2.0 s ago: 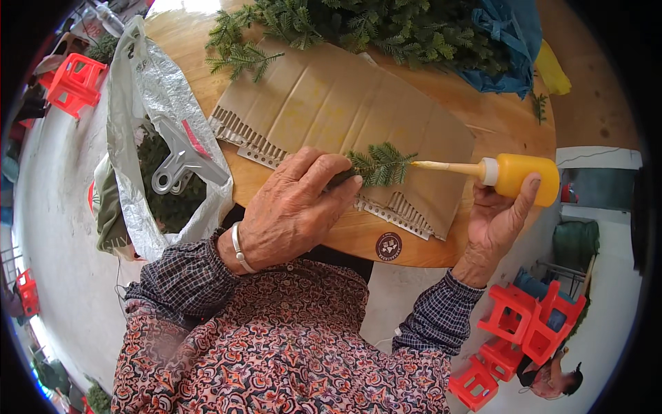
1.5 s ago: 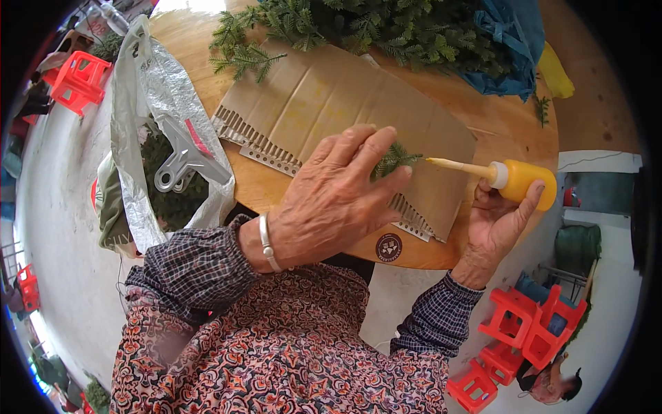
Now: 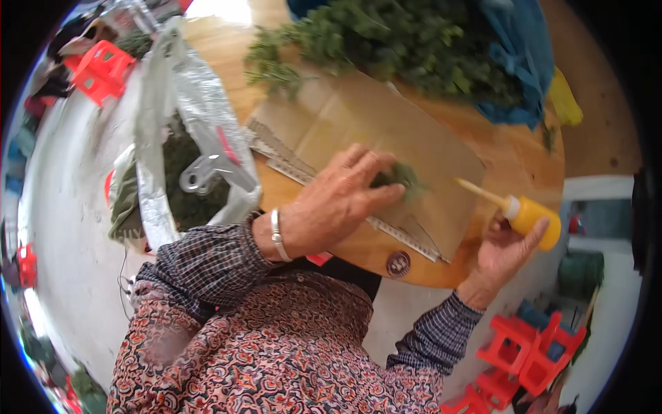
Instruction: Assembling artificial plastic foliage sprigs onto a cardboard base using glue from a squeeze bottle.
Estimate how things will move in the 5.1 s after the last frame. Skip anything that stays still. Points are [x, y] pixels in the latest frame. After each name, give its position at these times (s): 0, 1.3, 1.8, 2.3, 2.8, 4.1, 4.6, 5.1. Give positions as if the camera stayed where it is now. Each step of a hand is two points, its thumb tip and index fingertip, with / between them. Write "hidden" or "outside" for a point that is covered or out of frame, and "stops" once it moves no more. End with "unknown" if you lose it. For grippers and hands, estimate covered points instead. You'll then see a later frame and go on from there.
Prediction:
yellow glue squeeze bottle: [528, 218] [529, 237] [494, 234] [485, 223] [488, 227] [504, 242] [509, 240] [512, 249]
green plastic fir sprig: [277, 78] [381, 180] [371, 173] [372, 173] [374, 173] [375, 173] [379, 171] [368, 168]
left hand: [376, 197]/[395, 184] [348, 182]/[365, 174] [354, 209]/[368, 186] unknown
right hand: [545, 224]/[526, 206] [544, 247]/[530, 226] [516, 251]/[506, 217] [498, 230]/[495, 202] [500, 236]/[502, 210] [516, 251]/[515, 229] [522, 250]/[518, 229] [530, 265]/[512, 230]

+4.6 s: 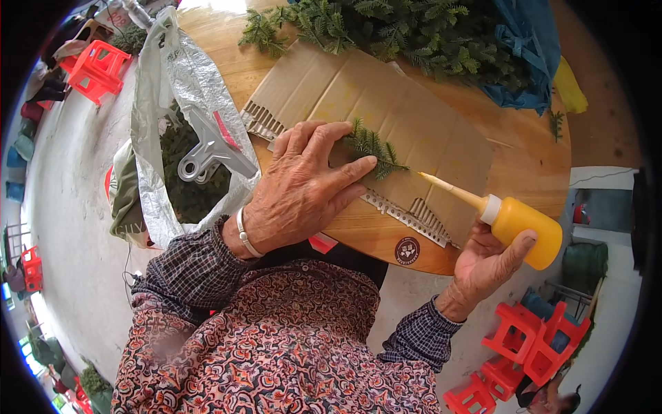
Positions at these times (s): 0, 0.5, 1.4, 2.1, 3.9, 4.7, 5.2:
yellow glue squeeze bottle: [518, 228] [523, 239] [519, 246] [521, 238] [515, 232] [516, 236] [513, 249]
green plastic fir sprig: [372, 151] [327, 152] hidden hidden hidden hidden hidden
green plastic fir sprig: [262, 35] [262, 35] [262, 35] [239, 26] [357, 165] [365, 181] [357, 178]
left hand: [355, 189]/[371, 164] [300, 168]/[306, 159] [211, 36]/[203, 39] [222, 34]/[215, 27] [322, 159]/[331, 140] [335, 191]/[365, 164] [328, 221]/[354, 177]
right hand: [534, 240]/[529, 215] [543, 258]/[523, 216] [540, 260]/[517, 223] [544, 254]/[518, 218] [534, 246]/[510, 214] [535, 252]/[513, 219] [534, 278]/[515, 220]

